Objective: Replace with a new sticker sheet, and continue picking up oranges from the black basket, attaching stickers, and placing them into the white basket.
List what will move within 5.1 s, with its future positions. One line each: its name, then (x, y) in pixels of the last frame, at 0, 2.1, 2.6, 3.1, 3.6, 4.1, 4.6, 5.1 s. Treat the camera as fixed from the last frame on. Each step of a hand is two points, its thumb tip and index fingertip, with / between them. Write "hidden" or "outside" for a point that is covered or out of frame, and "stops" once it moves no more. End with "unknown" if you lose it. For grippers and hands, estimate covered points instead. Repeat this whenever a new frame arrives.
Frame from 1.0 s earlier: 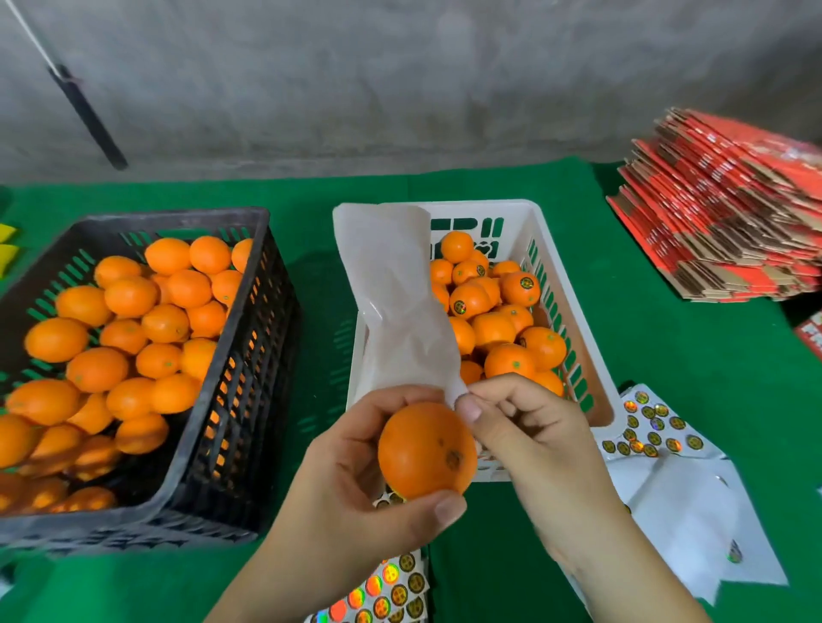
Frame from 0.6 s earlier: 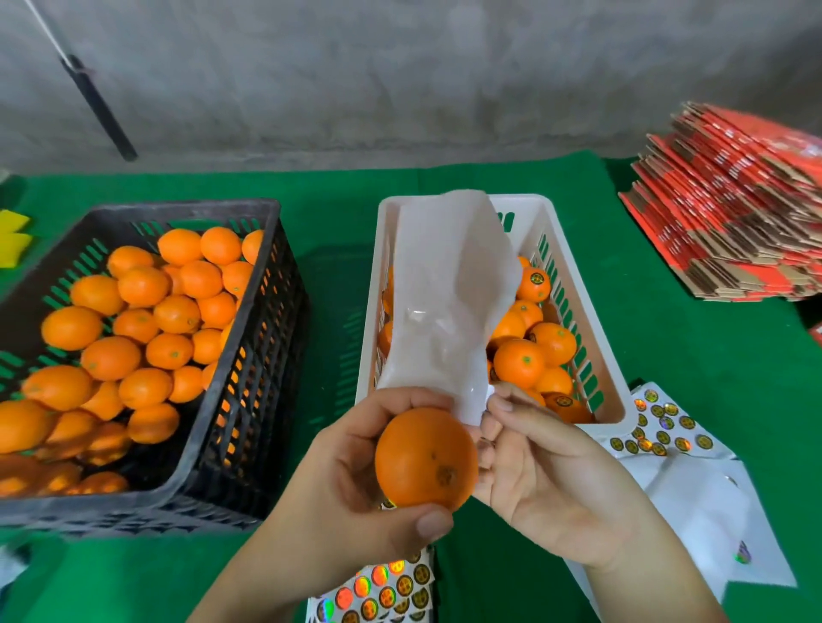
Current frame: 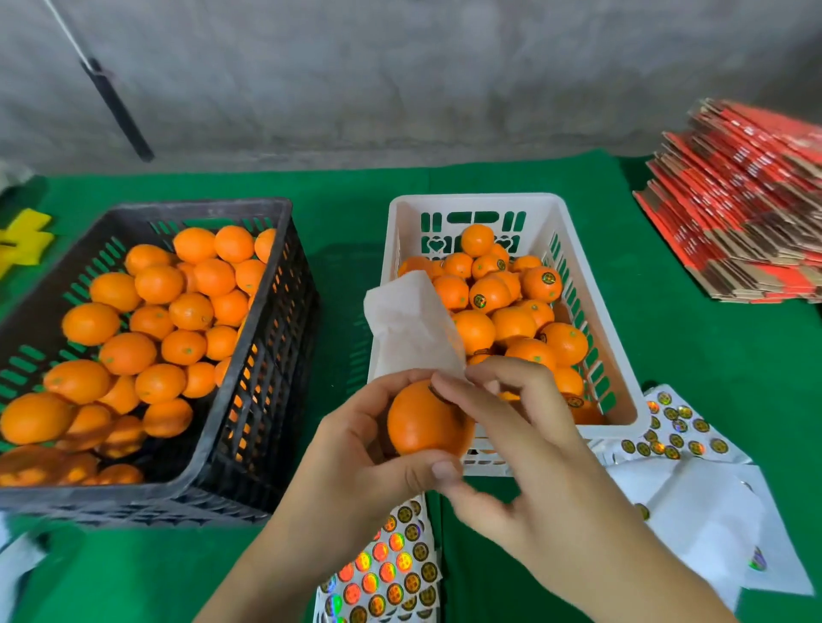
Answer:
nearly empty white sticker backing sheet: (414, 337) hidden (451, 366) (470, 383) (476, 399) (424, 334) (371, 316) (363, 325)
orange: hidden hidden hidden (394, 450) (395, 438) (404, 417) (406, 429) (517, 312)

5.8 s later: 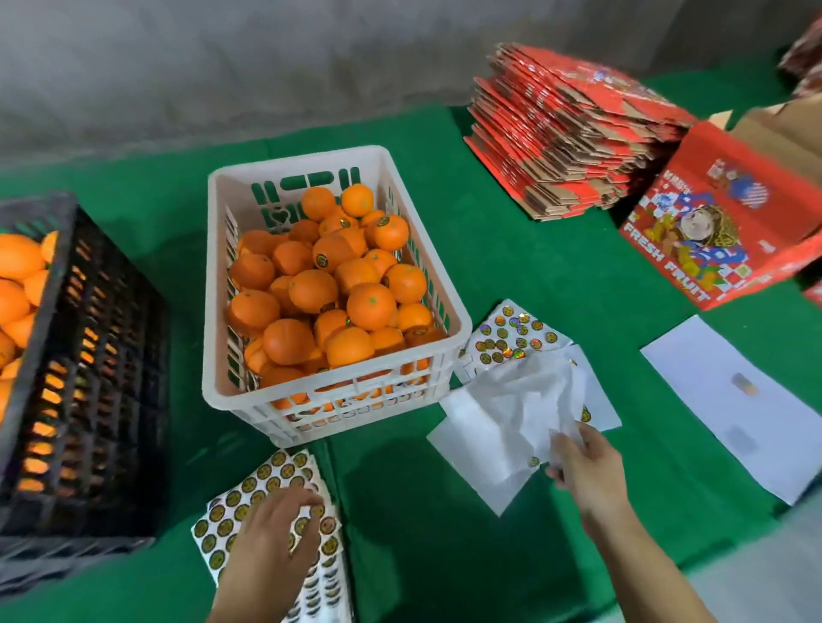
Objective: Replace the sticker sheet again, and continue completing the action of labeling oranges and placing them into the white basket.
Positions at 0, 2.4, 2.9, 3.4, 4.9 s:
nearly empty white sticker backing sheet: (520, 405) (535, 387) stops
sheet of round gold holographic stickers: (257, 520) hidden hidden (156, 361) (237, 392)
orange: hidden hidden hidden outside (152, 540)

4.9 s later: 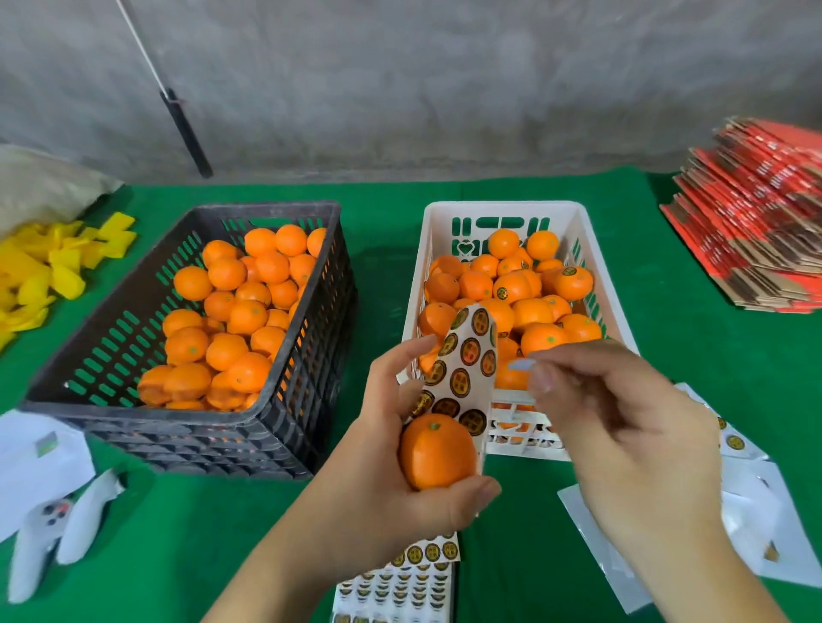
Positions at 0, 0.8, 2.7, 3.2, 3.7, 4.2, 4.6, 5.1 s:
sheet of round gold holographic stickers: (460, 379) (432, 385) (461, 362) (513, 374) (485, 348) (474, 370) (503, 360) (456, 346)
orange: (437, 453) (571, 313) (549, 256) stops
orange: hidden hidden (259, 329) (383, 400) (438, 445) (448, 456) (439, 432) (451, 425)
left hand: (494, 492)/(431, 338) (413, 390)/(421, 354) (282, 327)/(278, 290) (412, 330)/(432, 336) (461, 362)/(478, 381) (465, 355)/(488, 381) (441, 355)/(470, 378) (451, 359)/(479, 367)
right hand: (526, 378)/(524, 370) (534, 330)/(582, 272) (493, 367)/(495, 344) (551, 368)/(538, 346) (512, 376)/(541, 313) (491, 379)/(492, 398) (512, 367)/(504, 361) (443, 449)/(456, 378)

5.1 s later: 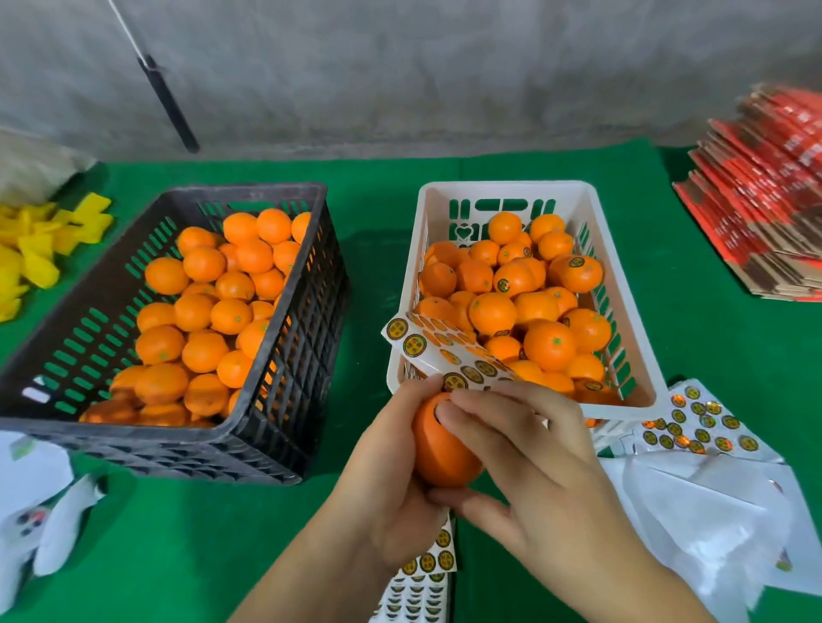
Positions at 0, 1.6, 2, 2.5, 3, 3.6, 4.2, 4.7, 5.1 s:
sheet of round gold holographic stickers: (452, 360) (477, 352) (462, 362) (447, 408) (457, 366) (436, 365) (429, 379) (458, 378) (448, 385)
orange: (447, 439) (526, 226) stops
orange: hidden (261, 285) (376, 422) (407, 466) (412, 453) (438, 450) (576, 283) stops
left hand: (446, 377)/(478, 382) (275, 287)/(268, 272) (398, 390)/(422, 357) (440, 455)/(447, 415) (397, 396)/(425, 383) (413, 389)/(440, 383) (383, 351)/(392, 376) (273, 374)/(280, 342) (277, 346)/(258, 317)
right hand: (436, 485)/(452, 404) (491, 381)/(481, 341) (500, 383)/(495, 333) (441, 422)/(431, 399) (448, 419)/(443, 406) (428, 504)/(450, 400) (464, 388)/(443, 372) (468, 396)/(459, 355) (460, 396)/(458, 355)

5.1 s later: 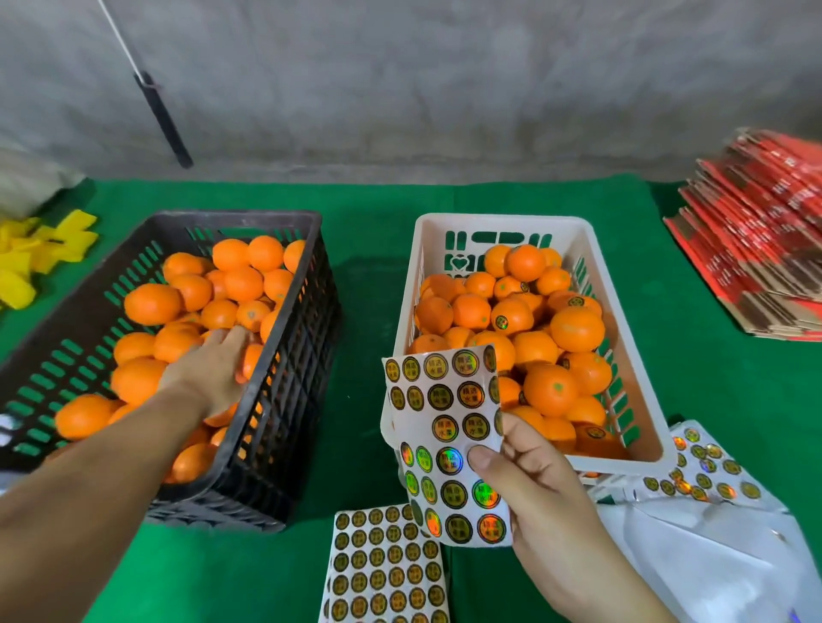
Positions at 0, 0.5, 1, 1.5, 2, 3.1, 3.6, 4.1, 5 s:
sheet of round gold holographic stickers: (450, 443) (455, 445) (435, 470) (470, 560) (496, 569) (432, 476) (438, 453) (443, 431) (510, 467)
orange: hidden (300, 396) (354, 424) (405, 477) (428, 490) (511, 306) (483, 315) stops
orange: hidden hidden hidden hidden hidden hidden hidden (224, 332) (440, 531)
left hand: (264, 381)/(245, 350) (284, 382)/(316, 370) (389, 452)/(370, 488) (414, 534)/(393, 432) (443, 539)/(415, 436) (424, 479)/(432, 437) unknown
right hand: (463, 458)/(459, 407) (486, 464)/(472, 399) (520, 452)/(526, 400) (471, 474)/(468, 426) (506, 447)/(493, 435) (468, 361)/(524, 263) unknown

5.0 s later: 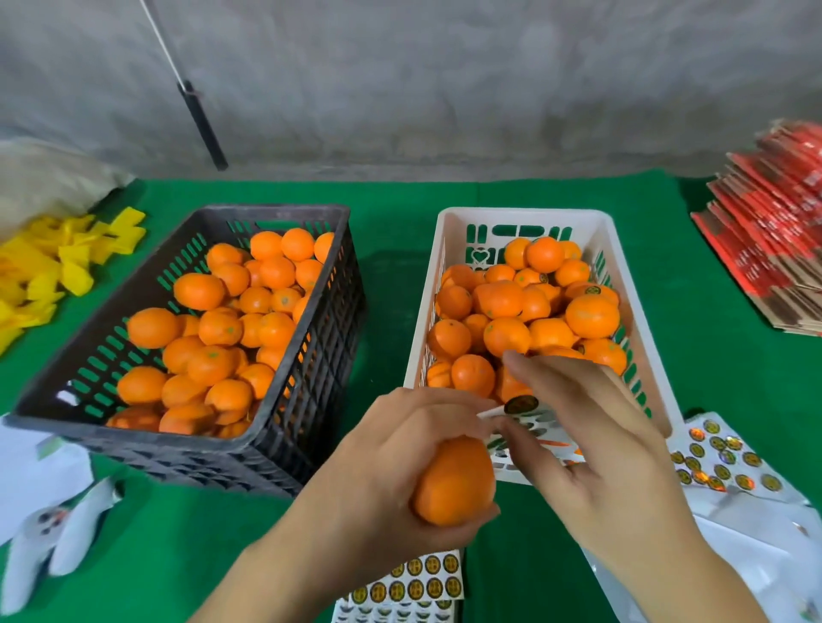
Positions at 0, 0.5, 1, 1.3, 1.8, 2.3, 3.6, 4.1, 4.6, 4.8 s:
sheet of round gold holographic stickers: (514, 414) (495, 420) (498, 398) (470, 384) (427, 436) (445, 425) (501, 457) (466, 431) (484, 570) (447, 475)
orange: (453, 480) (443, 433) (452, 441) (465, 448) (564, 271) (564, 271) (564, 271) (564, 271) (564, 271) hidden
orange: hidden hidden hidden hidden hidden hidden (424, 470) (441, 470) (449, 499) (532, 272)
left hand: (501, 519)/(490, 419) (503, 482)/(465, 366) (496, 487)/(445, 331) (428, 379)/(448, 382) (416, 373)/(422, 378) (262, 362)/(240, 325) (472, 519)/(453, 363) (493, 528)/(470, 405) (453, 425)/(479, 421) (410, 399)/(418, 370)
right hand: (509, 413)/(510, 351) (507, 432)/(509, 421) (480, 456)/(468, 372) (472, 461)/(464, 381) (464, 405)/(456, 371) (506, 394)/(491, 373) (516, 413)/(511, 420) (462, 529)/(437, 428) (420, 599)/(407, 462) (485, 311)/(545, 213)

